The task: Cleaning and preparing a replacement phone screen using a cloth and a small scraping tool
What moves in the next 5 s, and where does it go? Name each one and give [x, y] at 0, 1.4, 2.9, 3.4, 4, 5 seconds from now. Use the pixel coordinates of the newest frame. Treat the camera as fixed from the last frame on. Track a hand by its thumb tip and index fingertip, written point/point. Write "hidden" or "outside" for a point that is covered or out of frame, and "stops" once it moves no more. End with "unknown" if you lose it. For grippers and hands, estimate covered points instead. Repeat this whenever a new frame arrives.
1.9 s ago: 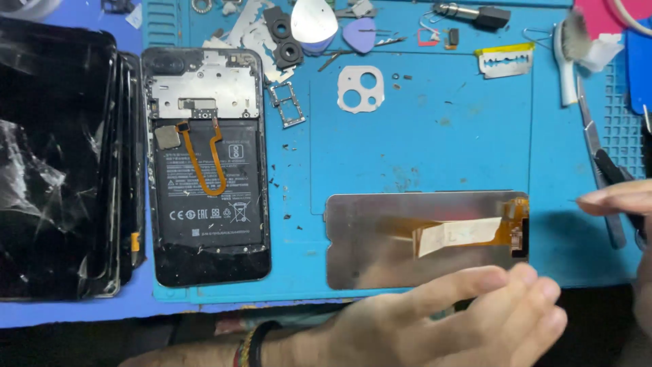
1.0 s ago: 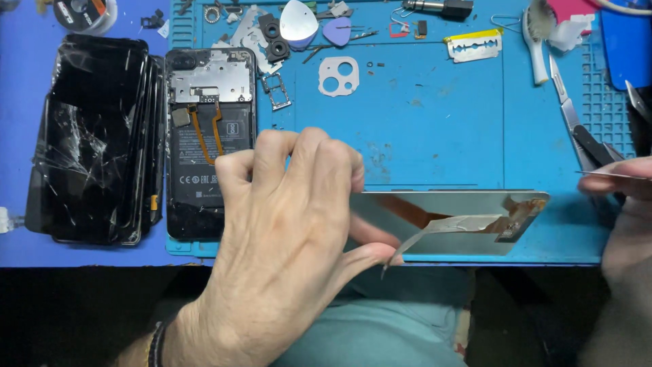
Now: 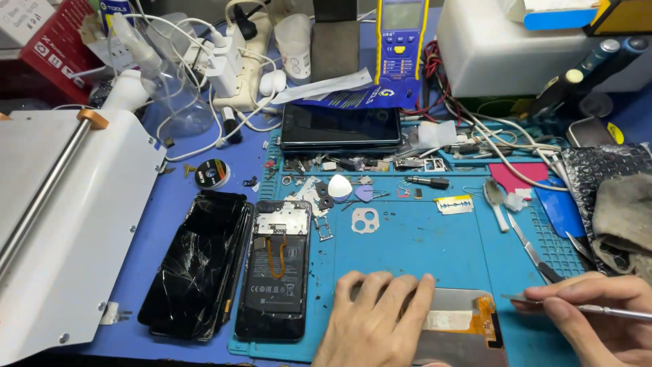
replacement phone screen with silver back and orange flex cable: [436, 324] [402, 320] [401, 320] [401, 320] [398, 316] [397, 315]
thin metal scraping tool: [596, 309] [523, 319] [518, 307] [510, 304] [515, 302] [501, 300]
left hand: [454, 363]/[426, 280] [442, 314]/[421, 294] [431, 308]/[407, 303] [430, 307]/[408, 303] [427, 300]/[404, 306] [425, 306]/[399, 305]
right hand: [551, 298]/[561, 290] [517, 311]/[495, 305] [515, 304]/[498, 304] [504, 290]/[489, 298] [499, 297]/[489, 299] [490, 297]/[478, 296]

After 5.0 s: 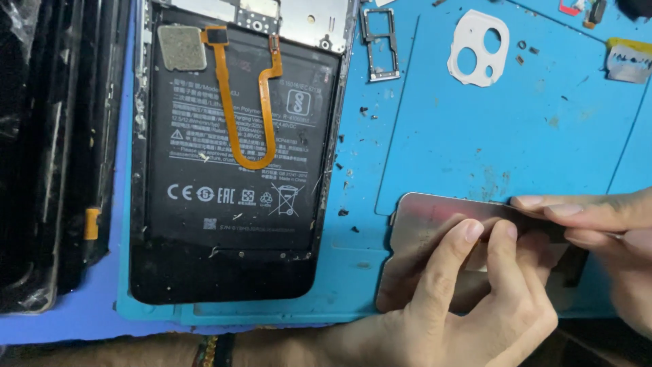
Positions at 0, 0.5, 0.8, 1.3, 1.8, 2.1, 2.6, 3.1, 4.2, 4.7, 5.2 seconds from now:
replacement phone screen with silver back and orange flex cable: [479, 257] [476, 255] [478, 258] [481, 257] [493, 260] [494, 262] [492, 260] [483, 256] [494, 259] [507, 269] [570, 295]
thin metal scraping tool: [601, 231] [588, 227] [590, 231] [571, 230] [577, 226] [578, 228] [570, 227] [567, 224] [573, 225] [620, 238] outside
left hand: [559, 262]/[508, 251] [556, 256]/[514, 250] [536, 263]/[512, 250] [548, 261]/[519, 249] [574, 272]/[534, 256] [564, 278]/[533, 251] [549, 258]/[533, 247] [544, 258]/[523, 249] [561, 272]/[531, 253] [583, 298]/[571, 245] [623, 333]/[641, 284]
right hand: [576, 221]/[554, 214] [570, 221]/[533, 209] [577, 223]/[539, 209] [587, 229]/[540, 216] [594, 233]/[547, 213] [602, 230]/[574, 221] [575, 228]/[521, 205] [581, 228]/[517, 208] [591, 231]/[547, 212] [571, 225]/[543, 214] [642, 218]/outside

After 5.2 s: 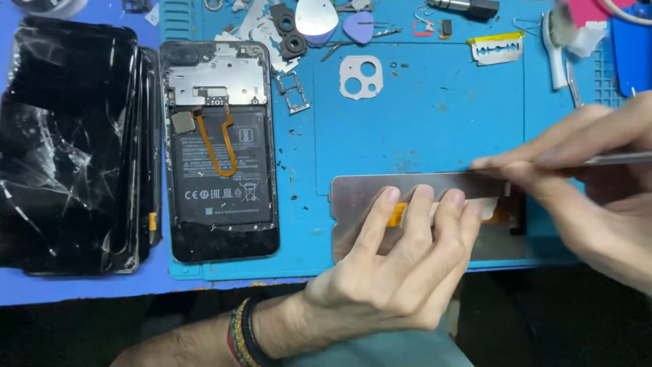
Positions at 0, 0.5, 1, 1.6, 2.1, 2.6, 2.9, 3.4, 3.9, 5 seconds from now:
replacement phone screen with silver back and orange flex cable: [430, 219] [505, 222] [499, 222] [647, 296] [628, 299] [532, 256] [515, 297] [481, 269] [448, 237] [445, 230]
thin metal scraping tool: [596, 161] outside outside outside outside outside outside outside [596, 195] [555, 184]
left hand: [465, 236]/[474, 202] [559, 310]/[526, 201] [535, 273]/[509, 160] outside/[644, 281] outside [573, 332]/[591, 315] [532, 355]/[543, 326] [499, 278]/[526, 247] [474, 258]/[493, 217] [469, 244]/[469, 200]
right hand: [511, 163]/[524, 157] outside outside outside/[638, 241] outside [586, 337]/[592, 346] outside/[631, 254] outside/[634, 152] [616, 177]/[582, 190] [569, 202]/[555, 182]

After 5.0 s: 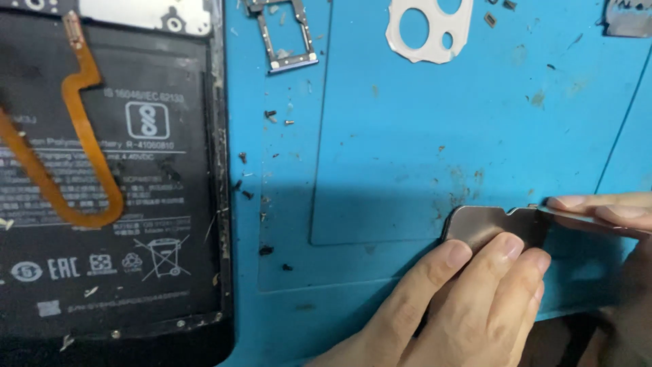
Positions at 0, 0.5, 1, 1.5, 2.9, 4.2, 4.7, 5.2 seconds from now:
replacement phone screen with silver back and orange flex cable: [489, 301] [483, 302] [489, 307] [491, 313] [499, 321] [503, 323] [505, 329] [506, 331]
thin metal scraping tool: [606, 222] [594, 218] [599, 219] [600, 218] [602, 225] [591, 227] [601, 230] [608, 236]
left hand: [525, 331]/[545, 268] [526, 316]/[541, 269] [532, 314]/[550, 274] [560, 323]/[561, 282] [575, 341]/[570, 288] [559, 335]/[572, 289] [576, 348]/[577, 296] [561, 341]/[580, 293]
right hand: [630, 257]/[601, 216] [610, 259]/[600, 209] [619, 257]/[597, 214] [642, 253]/[594, 209] [636, 248]/[605, 220] [605, 247]/[591, 220] [642, 225]/[596, 225] [645, 234]/[596, 224]

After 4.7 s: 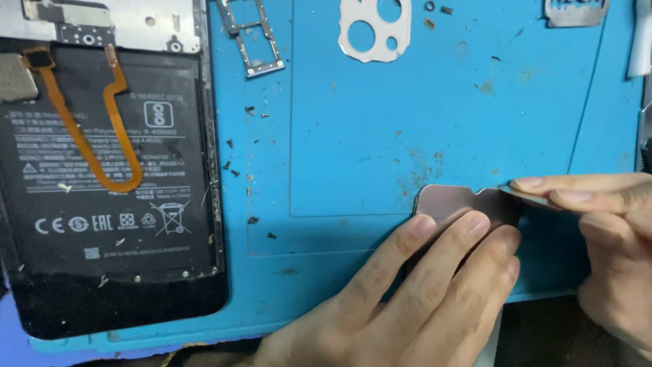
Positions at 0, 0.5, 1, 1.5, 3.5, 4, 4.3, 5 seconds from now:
replacement phone screen with silver back and orange flex cable: [456, 287] [460, 290] [459, 289] [464, 291] [526, 285] [530, 307] [526, 299] [495, 333]
thin metal scraping tool: [570, 209] [575, 213] [574, 211] [578, 216] outside outside outside outside
left hand: [512, 297]/[519, 256] [504, 295]/[524, 254] [508, 293]/[524, 254] [520, 298]/[533, 256] [599, 318]/[620, 293] [570, 350]/[619, 330] [561, 345]/[619, 323] [538, 360]/[560, 293]
right hand: [605, 200]/[567, 205] [606, 208]/[565, 203] [601, 219]/[560, 202] [596, 220]/[556, 215] outside outside outside [631, 199]/[601, 227]

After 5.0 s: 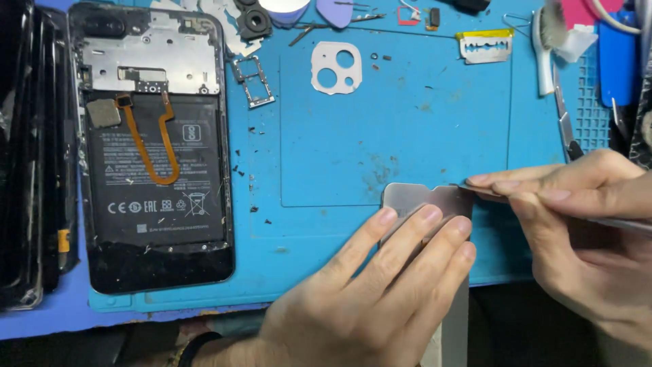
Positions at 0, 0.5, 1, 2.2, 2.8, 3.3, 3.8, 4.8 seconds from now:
replacement phone screen with silver back and orange flex cable: [424, 280] [412, 264] [411, 264] [405, 268] [411, 266] [410, 267] [414, 269] [428, 273]
thin metal scraping tool: [581, 214] [526, 198] [521, 201] [522, 198] [520, 191] [519, 193] [521, 194] [580, 217]
left hand: [449, 292]/[472, 248] [450, 253]/[453, 235] [446, 255]/[450, 236] [438, 265]/[446, 239] [442, 259]/[449, 235] [445, 261]/[448, 239] [452, 265]/[454, 241] [465, 284]/[474, 259]
right hand: [526, 179]/[512, 203] [530, 190]/[501, 193] [531, 187]/[513, 196] [529, 182]/[534, 188] [525, 169]/[507, 183] [518, 180]/[497, 194] [517, 183]/[518, 184] [514, 175]/[499, 201]

